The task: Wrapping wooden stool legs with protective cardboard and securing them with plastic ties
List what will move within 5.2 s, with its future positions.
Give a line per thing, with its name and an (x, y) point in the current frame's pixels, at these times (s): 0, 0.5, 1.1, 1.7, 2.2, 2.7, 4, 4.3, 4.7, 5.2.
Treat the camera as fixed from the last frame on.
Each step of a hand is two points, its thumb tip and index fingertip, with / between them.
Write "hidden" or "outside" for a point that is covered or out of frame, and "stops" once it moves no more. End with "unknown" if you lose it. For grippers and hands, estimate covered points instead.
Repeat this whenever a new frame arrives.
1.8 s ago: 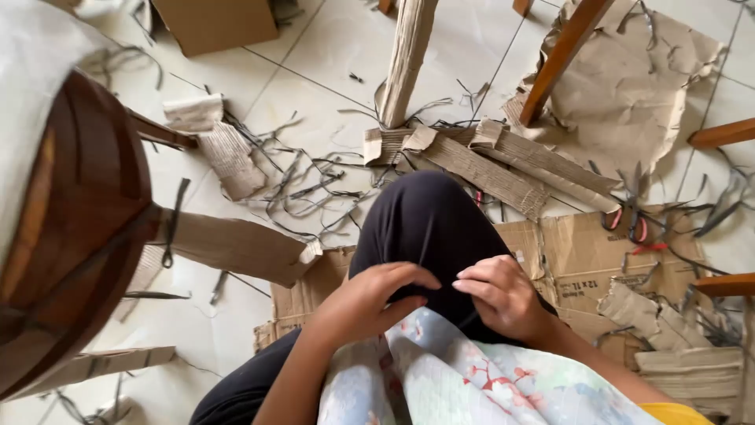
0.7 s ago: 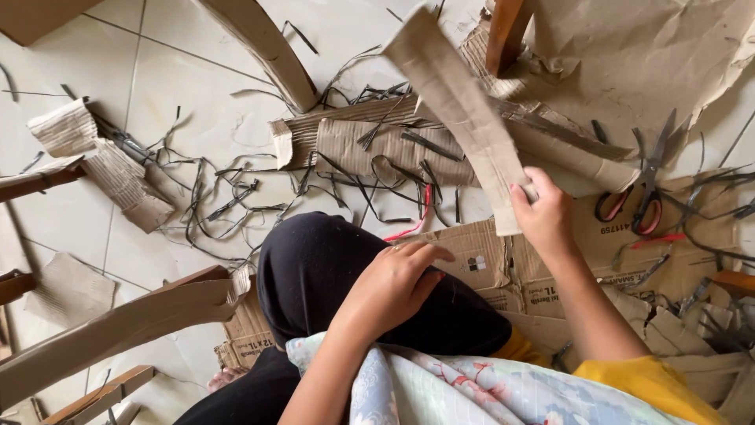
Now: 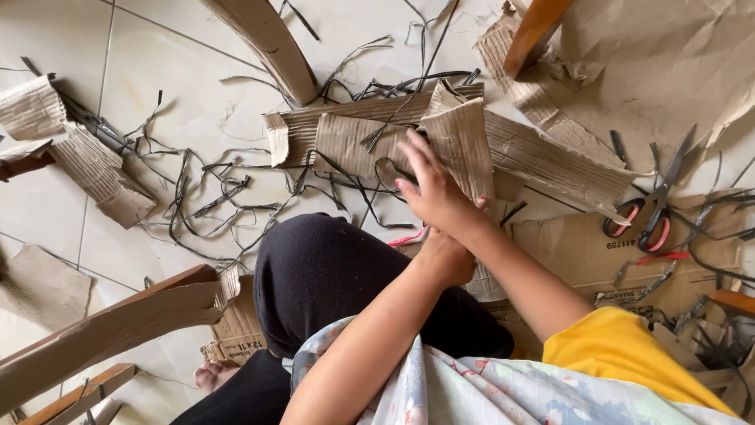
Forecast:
long folded cardboard strip: (465, 177) outside stops
cardboard stool leg wrap: (108, 335) (108, 335) (108, 335) (108, 335) (108, 335) (108, 335) (108, 335) (108, 335) (108, 335) (152, 406)
long black plastic tie: (385, 169) (385, 169) (394, 171) (221, 318) (208, 344) (232, 347) (128, 313) (140, 324) (150, 395) outside
short thick black plastic tie: (434, 151) (434, 151) (398, 135) (254, 317) (213, 332) hidden hidden hidden hidden hidden
left hand: (462, 259)/(463, 223) (400, 207)/(381, 176) (421, 190)/(396, 182) (214, 340)/(218, 336) (205, 377)/(192, 374) (221, 364)/(209, 361) (153, 397)/(158, 382) (141, 379)/(150, 364) outside outside
right hand: (401, 181)/(398, 143) (409, 187)/(452, 131) (403, 142)/(394, 127) (211, 353)/(214, 328) (212, 347)/(215, 341) (290, 297)/(257, 264) (118, 312)/(130, 310) (121, 329)/(128, 341) (134, 362)/(130, 355) outside/(158, 417)

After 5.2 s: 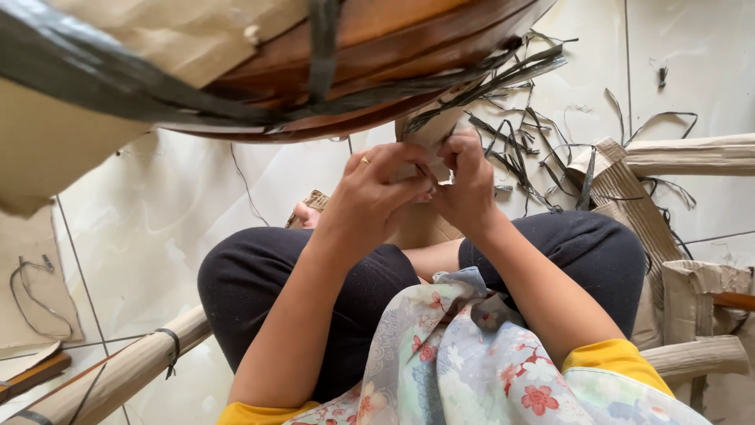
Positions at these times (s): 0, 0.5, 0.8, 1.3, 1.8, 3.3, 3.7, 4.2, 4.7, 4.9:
long black plastic tie: (431, 177) (437, 153) (423, 136) (410, 119) (434, 150) (418, 141) (414, 151) (405, 149) (412, 141) (430, 120)
left hand: (429, 190)/(433, 188) (422, 160)/(424, 157) (410, 138)/(419, 140) (389, 108)/(402, 112) (441, 166)/(444, 162) (411, 137)/(418, 129) (395, 148)/(395, 152) (370, 153)/(383, 151) (367, 104)/(379, 113) (371, 94)/(381, 104)
right hand: (412, 156)/(439, 148) (435, 151)/(463, 128) (422, 143)/(460, 126) (459, 138)/(463, 130) (450, 158)/(448, 132) (445, 153)/(415, 153) (434, 157)/(426, 165) (435, 146)/(426, 148) (418, 176)/(417, 186) (448, 146)/(456, 164)

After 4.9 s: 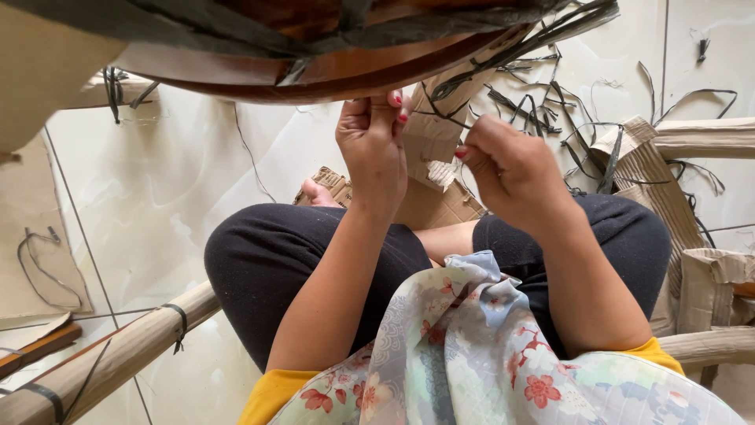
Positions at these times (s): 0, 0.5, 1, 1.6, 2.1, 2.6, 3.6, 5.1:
long black plastic tie: (441, 114) (439, 114) (445, 122) (437, 121) (437, 143) (435, 139) (434, 128) (436, 123)
left hand: (379, 85)/(389, 97) (388, 100)/(388, 101) (450, 135)/(441, 122) (426, 129)/(435, 132) (424, 124)/(430, 123) (434, 129)/(443, 130) (435, 136)/(406, 124) (431, 145)/(416, 114)
right hand: (460, 143)/(469, 162) (471, 117)/(494, 125) (460, 123)/(484, 124) (459, 127)/(484, 129) (433, 185)/(448, 199) (414, 194)/(414, 190) (457, 127)/(436, 132) (451, 129)/(435, 130)

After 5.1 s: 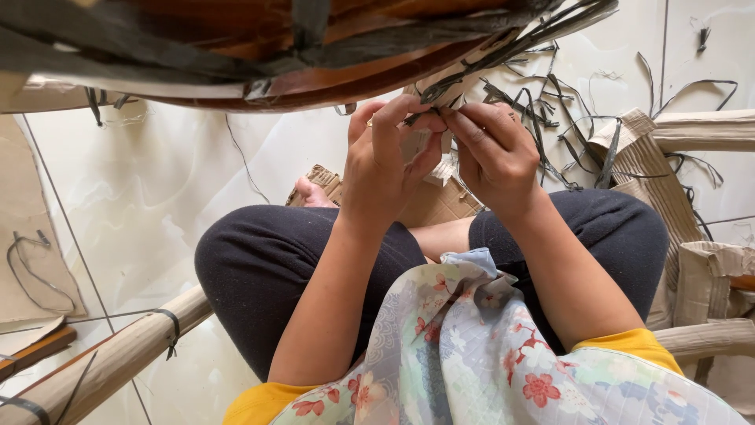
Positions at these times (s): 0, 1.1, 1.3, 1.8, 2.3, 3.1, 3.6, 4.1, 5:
cardboard stool leg wrap: (438, 100) (438, 100) (438, 100) (438, 100) (438, 100) (438, 100) (455, 87) (447, 86) (444, 81)
long black plastic tie: (440, 110) (441, 116) (441, 114) (450, 110) (467, 93) stops
left hand: (435, 134)/(420, 100) (429, 128)/(384, 109) (417, 118)/(379, 114) (409, 112)/(377, 107) (437, 208)/(432, 197) (411, 214)/(404, 214) (411, 155)/(391, 140) (405, 169)/(402, 158) (407, 139)/(411, 130)
right hand: (457, 116)/(440, 117) (438, 126)/(443, 128) (456, 112)/(460, 119) (494, 89)/(502, 77) (444, 194)/(445, 186) (439, 203)/(449, 196) (435, 167)/(443, 154) (444, 167)/(460, 126) (434, 147)/(456, 126)

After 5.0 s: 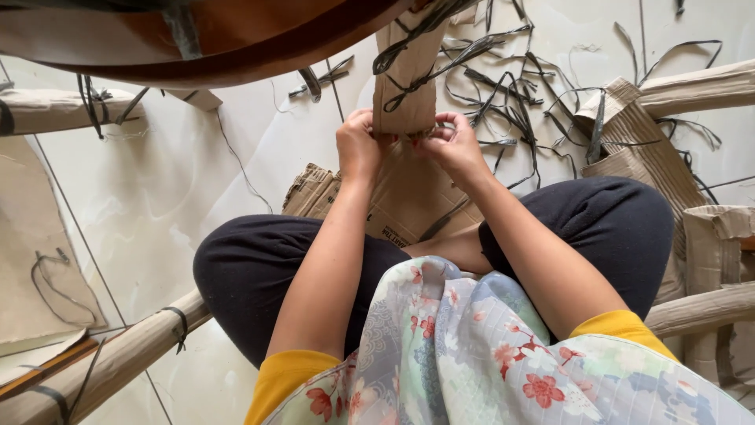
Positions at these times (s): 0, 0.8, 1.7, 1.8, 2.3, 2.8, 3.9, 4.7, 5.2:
left hand: (388, 137)/(390, 127) (397, 146)/(379, 115) (412, 163)/(386, 131) (413, 161)/(382, 118) (410, 141)/(383, 120) (384, 139)/(386, 134) (401, 147)/(389, 144) (398, 135)/(385, 120) (408, 125)/(380, 113)
right hand: (417, 141)/(437, 117) (419, 132)/(432, 125) (424, 133)/(428, 137) (425, 133)/(427, 139) (424, 151)/(426, 139) (422, 150)/(429, 119) (428, 137)/(429, 139) (429, 137)/(425, 111) (477, 125)/(474, 107)

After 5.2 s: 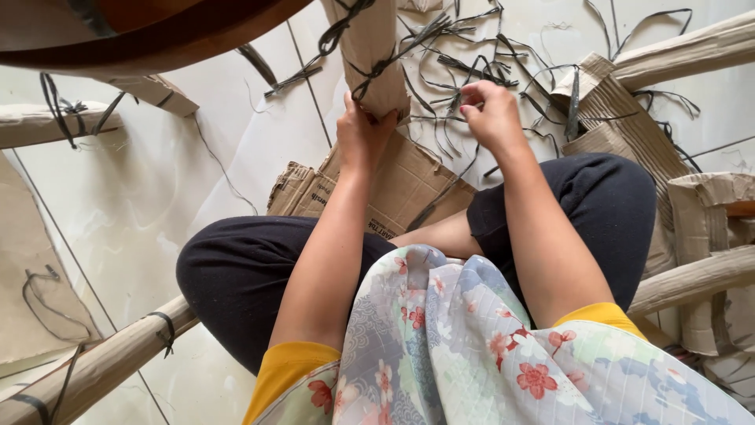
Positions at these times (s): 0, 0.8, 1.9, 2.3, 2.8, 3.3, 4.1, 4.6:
cardboard stool leg wrap: (372, 57) (367, 55) (379, 59) (369, 73) (360, 63) stops
thin black plastic tie: (455, 102) (453, 73) (427, 85) (439, 108) (439, 108) (439, 108) hidden hidden
looped black plastic tie: (484, 71) (484, 71) (484, 71) (484, 71) (479, 60) (493, 28) (460, 82) (428, 77)
left hand: (393, 113)/(363, 101) (390, 117)/(355, 91) (401, 117)/(368, 107) (387, 153)/(371, 150) (531, 340)/(554, 291) (507, 363)/(545, 333) (397, 197)/(394, 174) (342, 130)/(318, 72)
right hand: (465, 109)/(460, 90) (462, 67)/(455, 64) (424, 82)/(410, 73) (493, 67)/(490, 53) (495, 92)/(499, 87) (506, 52)/(505, 52) (464, 77)/(461, 58) (426, 83)/(415, 72)

